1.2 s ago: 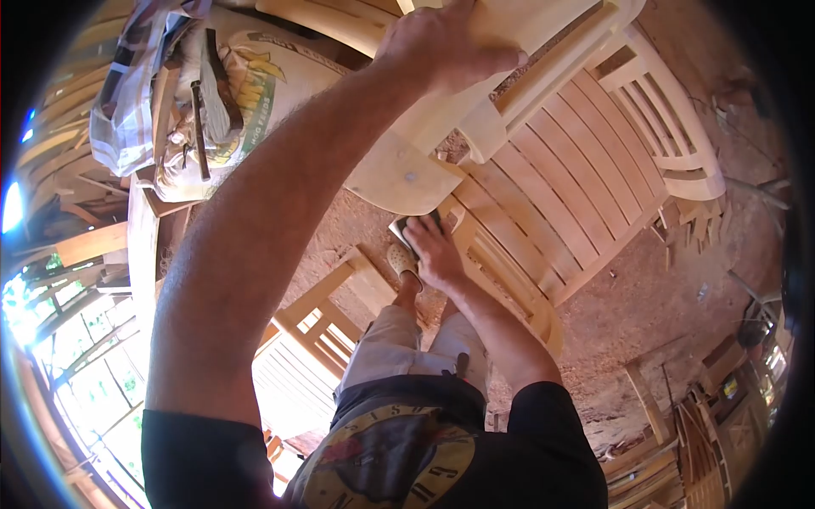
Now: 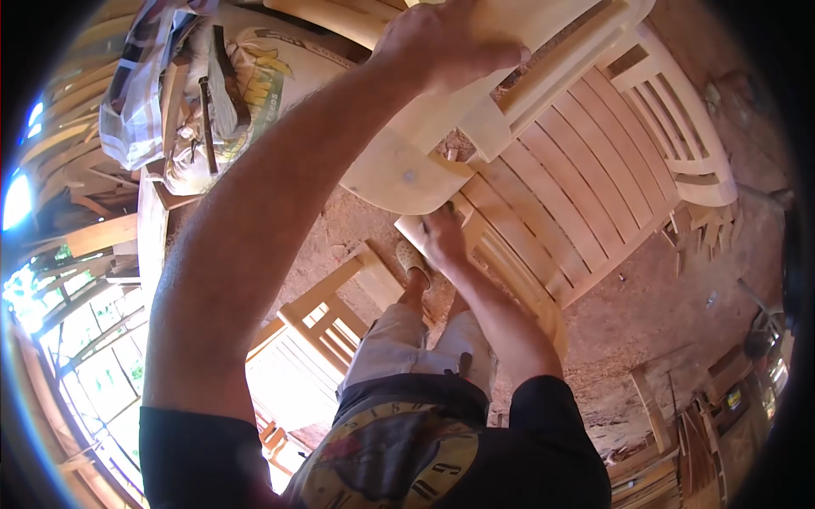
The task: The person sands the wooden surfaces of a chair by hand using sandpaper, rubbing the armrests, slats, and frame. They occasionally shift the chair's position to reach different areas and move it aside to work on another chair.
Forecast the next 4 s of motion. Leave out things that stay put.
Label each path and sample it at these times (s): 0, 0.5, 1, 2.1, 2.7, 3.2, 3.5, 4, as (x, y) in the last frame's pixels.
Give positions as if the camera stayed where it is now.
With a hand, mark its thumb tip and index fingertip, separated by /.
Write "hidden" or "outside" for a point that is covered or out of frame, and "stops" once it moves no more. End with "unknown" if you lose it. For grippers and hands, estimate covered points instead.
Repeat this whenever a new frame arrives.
dark grey sandpaper sheet: (439, 214) (429, 224) (446, 219) (442, 226) (533, 203) (451, 229) (335, 275) (459, 268)
left hand: (523, 52)/(469, 8) (523, 53)/(464, 7) (522, 53)/(463, 5) (530, 53)/(478, 11) (528, 53)/(467, 6) (529, 54)/(465, 8) (528, 53)/(460, 6) (501, 32)/outside
right hand: (420, 233)/(415, 206) (433, 240)/(426, 220) (441, 225)/(439, 209) (448, 239)/(441, 219) (517, 215)/(529, 200) (448, 243)/(453, 217) (345, 285)/(337, 266) (477, 264)/(468, 250)

